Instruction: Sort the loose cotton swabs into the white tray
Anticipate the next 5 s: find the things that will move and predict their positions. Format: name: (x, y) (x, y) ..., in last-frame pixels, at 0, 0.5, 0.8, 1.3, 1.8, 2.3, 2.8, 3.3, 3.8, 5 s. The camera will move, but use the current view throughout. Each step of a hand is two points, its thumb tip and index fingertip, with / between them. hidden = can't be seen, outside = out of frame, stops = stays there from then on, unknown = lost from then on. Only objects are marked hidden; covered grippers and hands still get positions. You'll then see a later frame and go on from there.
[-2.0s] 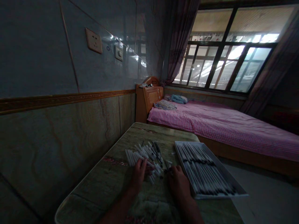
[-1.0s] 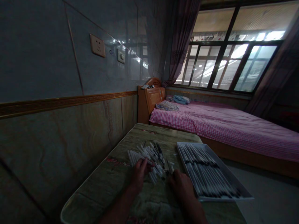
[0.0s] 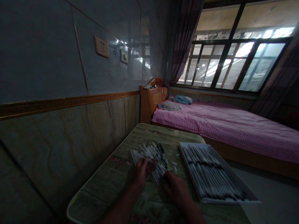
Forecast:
white pen with dark tip: (149, 162) (153, 166) (159, 171) (154, 164) (154, 164) (155, 163) (157, 165) (157, 165) (156, 165) (153, 165)
left hand: (150, 157)/(149, 160) (157, 163)/(156, 164) (162, 170)/(162, 170) (153, 162)/(153, 161) (155, 163)/(153, 162) (156, 163)/(154, 163) (158, 166)/(156, 165) (159, 167)/(157, 165) (161, 167)/(158, 166) (162, 168)/(159, 169)
right hand: (168, 183)/(165, 182) (165, 176)/(164, 172) (163, 177)/(167, 177) (175, 173)/(169, 168) (175, 172)/(171, 175) (173, 169)/(170, 166) (167, 169)/(165, 167) (167, 171)/(165, 170) (166, 169)/(165, 170) (167, 171)/(165, 176)

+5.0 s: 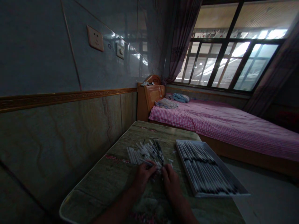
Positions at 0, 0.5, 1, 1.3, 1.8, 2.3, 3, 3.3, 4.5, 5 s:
white pen with dark tip: (149, 162) (150, 163) (150, 163) (150, 163) (150, 163) (148, 162) (150, 161) (151, 161) (159, 164) (160, 168)
left hand: (158, 166)/(156, 166) (160, 168)/(157, 167) (159, 166)/(156, 167) (159, 167)/(157, 168) (159, 167)/(156, 168) (151, 159)/(149, 159) (152, 159)/(150, 160) (152, 159)/(152, 161) (153, 167)/(156, 165) (155, 169)/(157, 168)
right hand: (164, 168)/(161, 173) (163, 169)/(161, 176) (164, 169)/(162, 176) (164, 169)/(161, 176) (162, 169)/(160, 176) (164, 175)/(163, 172) (171, 172)/(167, 169) (165, 168)/(163, 168) (169, 166)/(166, 162) (168, 168)/(166, 165)

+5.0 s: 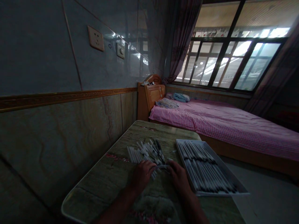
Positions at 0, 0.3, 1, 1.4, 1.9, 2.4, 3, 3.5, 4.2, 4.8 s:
white pen with dark tip: (160, 167) (160, 168) (156, 164) (167, 149) (192, 148) hidden hidden hidden hidden hidden
left hand: (155, 168)/(157, 167) (154, 169)/(156, 168) (148, 157)/(150, 157) (152, 160)/(153, 156) (145, 154)/(145, 152) (147, 155)/(147, 153) (148, 156)/(149, 155) (146, 155)/(148, 153) (147, 153)/(147, 153) (150, 154)/(151, 153)
right hand: (168, 167)/(166, 164) (168, 169)/(166, 170) (161, 168)/(159, 170) (172, 161)/(170, 165) (193, 152)/(194, 153) (176, 152)/(175, 151) (185, 150)/(186, 147) (183, 147)/(183, 149) (158, 151)/(158, 151) (156, 157)/(156, 158)

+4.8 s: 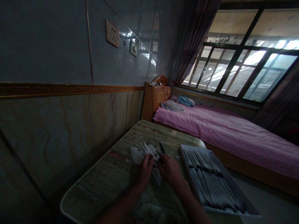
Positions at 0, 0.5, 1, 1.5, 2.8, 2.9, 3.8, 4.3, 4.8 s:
white pen with dark tip: (153, 159) (149, 157) (147, 156) (146, 156) (161, 172) (161, 170) (157, 162) (159, 164) (158, 165)
left hand: (154, 157)/(155, 157) (154, 158)/(153, 158) (152, 156)/(151, 158) (148, 153)/(147, 156) (164, 171)/(163, 172) (163, 169)/(163, 170) (160, 164)/(157, 162) (162, 166)/(159, 164) (163, 167)/(160, 166)
right hand: (160, 161)/(159, 162) (174, 180)/(173, 179) (178, 182)/(174, 181) (173, 176)/(171, 180) (166, 176)/(168, 181) (171, 171)/(169, 178) (170, 170)/(168, 167) (167, 171)/(166, 169) (168, 171)/(165, 175)

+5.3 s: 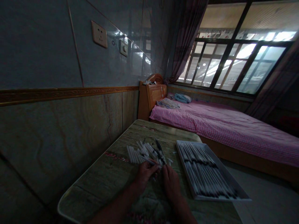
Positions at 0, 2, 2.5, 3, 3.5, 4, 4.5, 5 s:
white pen with dark tip: (152, 162) (151, 160) (153, 158) (156, 165) (157, 165) (158, 164) (160, 165) (161, 168)
left hand: (160, 165)/(157, 166) (159, 164)/(157, 165) (153, 162)/(155, 163) (155, 167)/(158, 166) (155, 168)/(158, 166) (155, 165)/(158, 165) (156, 168)/(158, 167) (156, 170)/(159, 170)
right hand: (164, 167)/(162, 172) (163, 168)/(159, 176) (171, 166)/(170, 167) (171, 167)/(169, 168) (171, 168)/(169, 169) (172, 171)/(168, 170) (173, 168)/(167, 165) (171, 170)/(166, 168)

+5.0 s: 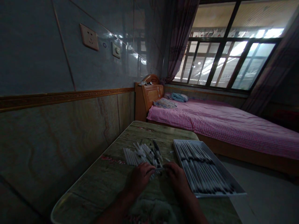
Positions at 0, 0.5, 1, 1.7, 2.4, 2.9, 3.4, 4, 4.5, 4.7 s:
white pen with dark tip: (158, 169) (160, 170) (150, 166) (214, 179) hidden hidden hidden hidden hidden hidden
left hand: (153, 171)/(156, 170) (153, 171)/(155, 170) (150, 164)/(151, 162) (148, 161)/(147, 159) (136, 154)/(138, 152) (137, 152)/(139, 152) (145, 155)/(146, 157) stops
right hand: (168, 170)/(163, 168) (165, 167)/(163, 169) (153, 176)/(149, 174) (221, 180)/(222, 185) (159, 157)/(158, 158) (152, 156)/(152, 157) (150, 160)/(149, 162) (160, 152)/(160, 151) (163, 157)/(163, 156) (164, 159)/(164, 158)

